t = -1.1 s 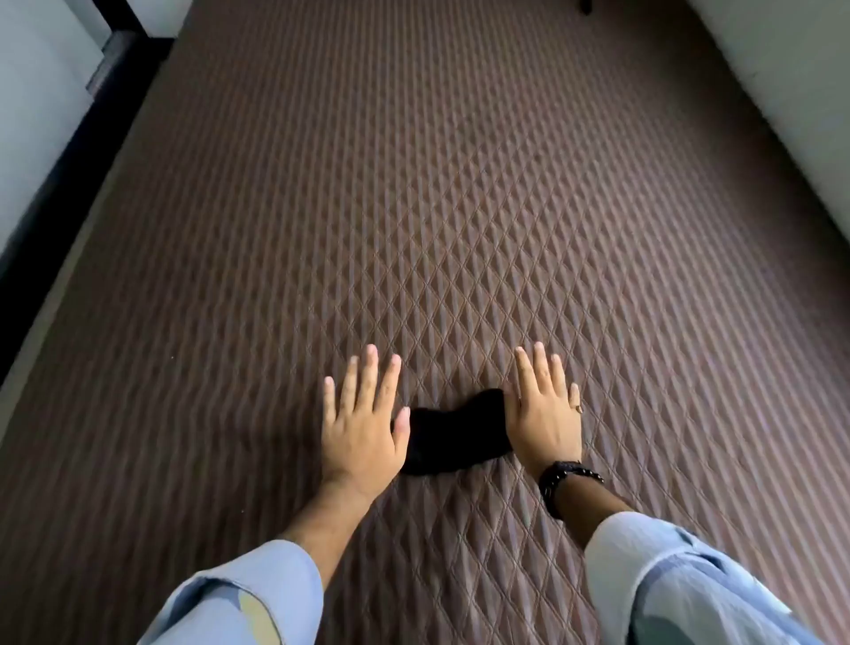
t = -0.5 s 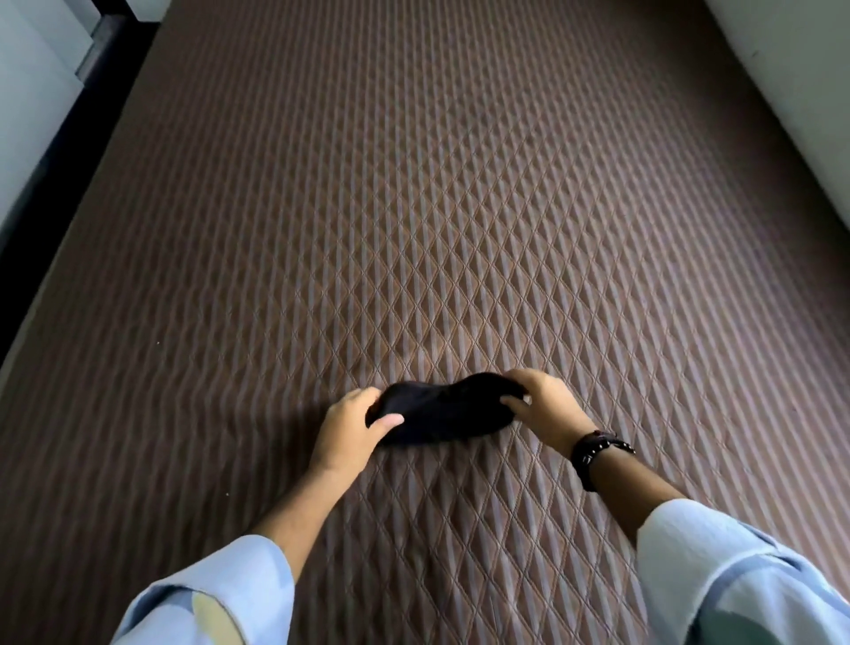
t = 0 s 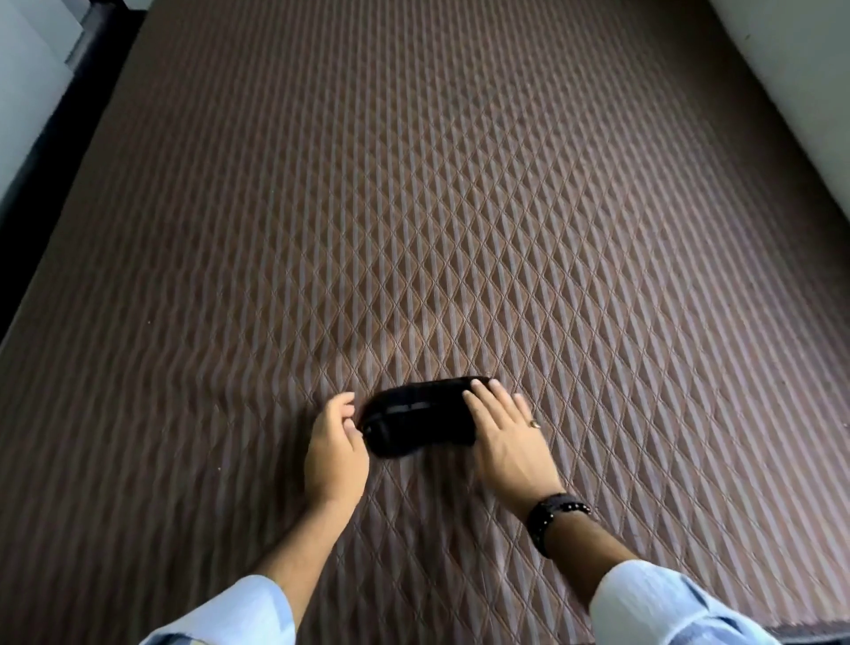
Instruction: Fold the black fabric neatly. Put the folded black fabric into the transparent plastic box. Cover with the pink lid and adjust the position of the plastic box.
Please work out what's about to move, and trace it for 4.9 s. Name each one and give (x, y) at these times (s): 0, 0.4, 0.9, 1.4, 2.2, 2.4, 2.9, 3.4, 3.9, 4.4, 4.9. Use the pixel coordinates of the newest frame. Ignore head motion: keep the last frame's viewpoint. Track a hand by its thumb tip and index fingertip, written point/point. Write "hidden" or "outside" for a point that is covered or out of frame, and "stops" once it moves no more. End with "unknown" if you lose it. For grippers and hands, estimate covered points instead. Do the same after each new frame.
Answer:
black fabric: (429, 414) (446, 411) (481, 408) (490, 387) hidden hidden hidden hidden hidden hidden hidden
left hand: (345, 424)/(351, 399) (411, 403)/(403, 405) (488, 413)/(478, 397) (432, 409)/(412, 405) unknown
right hand: (482, 434)/(471, 393) (437, 451)/(444, 402) (509, 443)/(504, 413) (501, 408)/(507, 416) unknown

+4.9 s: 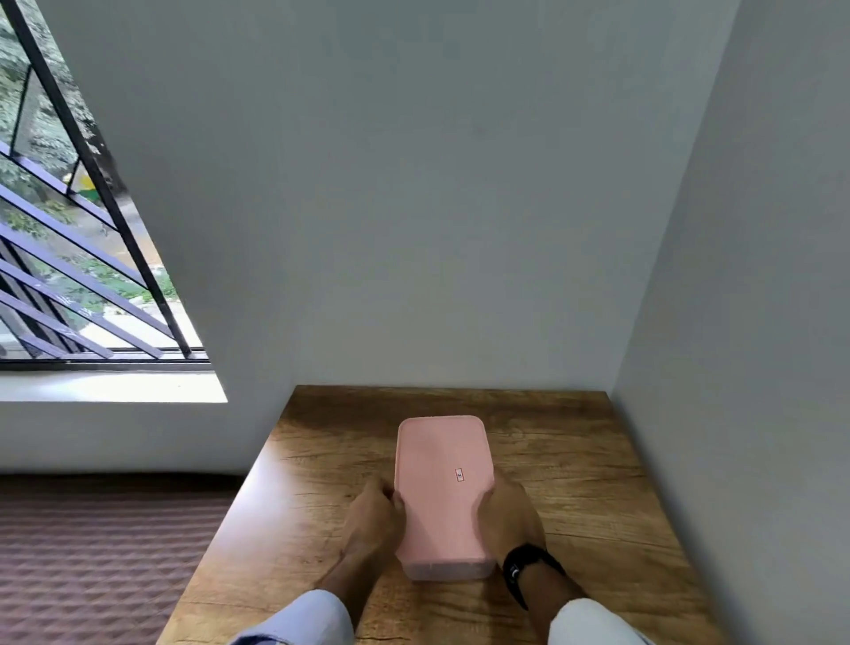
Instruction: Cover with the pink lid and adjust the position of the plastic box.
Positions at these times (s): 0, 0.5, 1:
left hand: (394, 485)/(397, 484) (405, 456)/(411, 470) (399, 474)/(397, 461)
right hand: (495, 481)/(482, 476) (487, 456)/(484, 445) (474, 440)/(480, 412)

